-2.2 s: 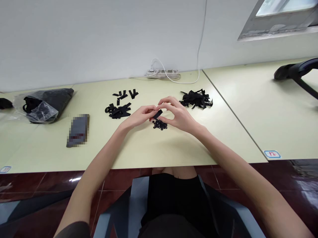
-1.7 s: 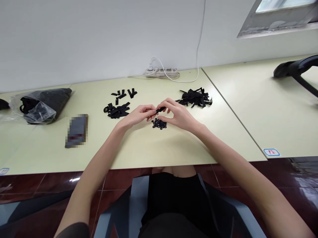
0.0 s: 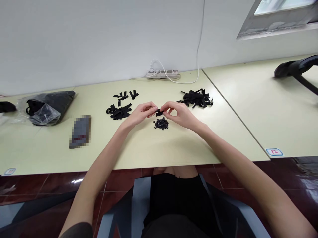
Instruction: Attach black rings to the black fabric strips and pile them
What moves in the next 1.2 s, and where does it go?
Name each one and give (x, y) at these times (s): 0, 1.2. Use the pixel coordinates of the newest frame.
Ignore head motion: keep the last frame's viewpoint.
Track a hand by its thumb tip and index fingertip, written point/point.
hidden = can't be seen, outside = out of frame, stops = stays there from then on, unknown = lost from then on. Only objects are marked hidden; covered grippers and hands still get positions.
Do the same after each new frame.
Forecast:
black fabric strip: (160, 112) (164, 102)
left hand: (160, 107)/(157, 113) (154, 105)/(157, 101)
right hand: (164, 113)/(161, 114) (166, 103)/(168, 100)

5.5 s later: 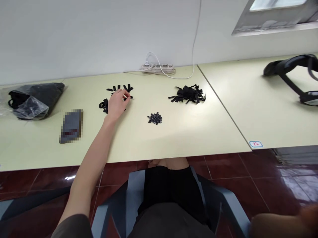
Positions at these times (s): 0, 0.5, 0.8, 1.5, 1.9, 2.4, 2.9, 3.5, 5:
black fabric strip: (128, 97) (128, 98) (129, 97) (149, 99) (153, 100) (155, 103) (154, 104) (147, 104) (150, 108)
left hand: (129, 98)/(130, 99) (129, 99)/(129, 99) (130, 98)/(130, 99) (151, 97)/(149, 100) (154, 99)/(152, 103) (157, 107)/(156, 101) (156, 103)/(155, 105) (156, 103)/(153, 105) (160, 110)/(156, 113)

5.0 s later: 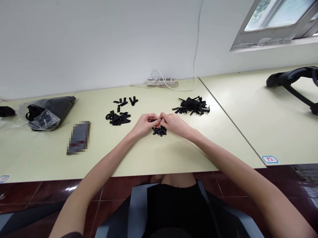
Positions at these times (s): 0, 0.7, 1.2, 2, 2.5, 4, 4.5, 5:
black fabric strip: (155, 119) (157, 117) (153, 112) (154, 119) (154, 120) (157, 117) (156, 114) (156, 114)
left hand: (164, 121)/(161, 123) (163, 118)/(159, 120) (156, 112)/(153, 115) (159, 122)/(156, 124) (159, 123)/(157, 126) (158, 111)/(161, 119) (161, 116)/(160, 118) (160, 115)/(159, 118)
right hand: (163, 120)/(162, 123) (165, 117)/(164, 121) (161, 127)/(157, 129) (159, 124)/(160, 127) (160, 126)/(160, 129) (158, 120)/(161, 119) (159, 116)/(163, 117) (158, 115)/(162, 117)

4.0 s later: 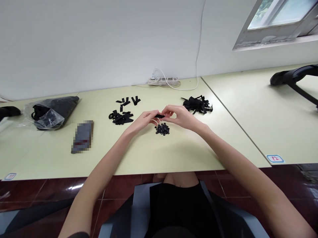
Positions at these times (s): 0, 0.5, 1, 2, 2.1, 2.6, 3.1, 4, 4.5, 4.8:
black fabric strip: (160, 116) (159, 113) (159, 113) (160, 110) (160, 110) (161, 108) (174, 99) (204, 95) hidden hidden
black fabric strip: hidden hidden hidden hidden hidden hidden hidden (128, 112) (136, 106) (156, 112)
left hand: (161, 109)/(163, 118) (164, 114)/(162, 116) (163, 114)/(162, 117) (160, 111)/(160, 111) (159, 112)/(160, 112) (163, 112)/(160, 109) (148, 106)/(148, 106) (129, 110)/(131, 109) (136, 102)/(135, 100) (153, 106)/(150, 104)
right hand: (161, 119)/(164, 118) (162, 115)/(166, 115) (161, 114)/(165, 116) (163, 108)/(165, 109) (163, 108)/(165, 109) (164, 108)/(165, 106) (179, 99)/(180, 98) (202, 94)/(201, 92) (194, 95)/(190, 93) (162, 112)/(162, 111)

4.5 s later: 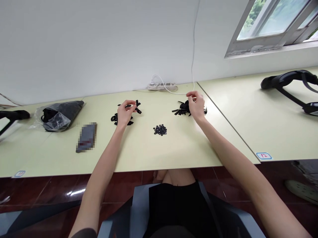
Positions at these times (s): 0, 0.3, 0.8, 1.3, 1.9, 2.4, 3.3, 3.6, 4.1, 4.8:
black fabric strip: (136, 109) (154, 115) (158, 116) (160, 115) (163, 114) (163, 111) (159, 117) stops
left hand: (136, 106)/(135, 104) (152, 109)/(149, 108) (157, 113)/(154, 109) (160, 118)/(158, 111) (163, 124)/(163, 116) (163, 116)/(162, 119) (161, 116)/(159, 120) (163, 118)/(160, 121) stops
right hand: (189, 99)/(186, 97) (159, 115)/(160, 113) (157, 116)/(159, 116) (161, 111)/(162, 111) (163, 111)/(165, 107) (163, 110)/(167, 105) (161, 116)/(164, 119) (163, 118)/(165, 121) stops

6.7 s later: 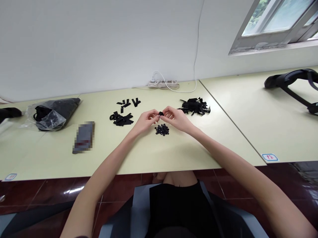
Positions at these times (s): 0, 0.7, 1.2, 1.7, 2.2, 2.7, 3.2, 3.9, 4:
black fabric strip: (161, 114) (163, 120) (161, 113) (161, 112) (160, 115) (159, 114) (161, 112) stops
small black ring: hidden (162, 122) (157, 113) (158, 112) hidden hidden hidden hidden hidden
left hand: (163, 116)/(160, 119) (163, 123)/(161, 127) (158, 114)/(154, 117) (159, 113)/(156, 116) (161, 115)/(158, 118) (163, 116)/(161, 117) (161, 112)/(158, 114) (160, 112)/(157, 111) (159, 112)/(156, 111)
right hand: (160, 117)/(164, 117) (163, 125)/(166, 123) (160, 125)/(162, 126) (165, 116)/(161, 113) (161, 116)/(162, 115) (161, 117)/(162, 115) (162, 112)/(165, 112) (164, 113)/(165, 109) (167, 111)/(168, 107)

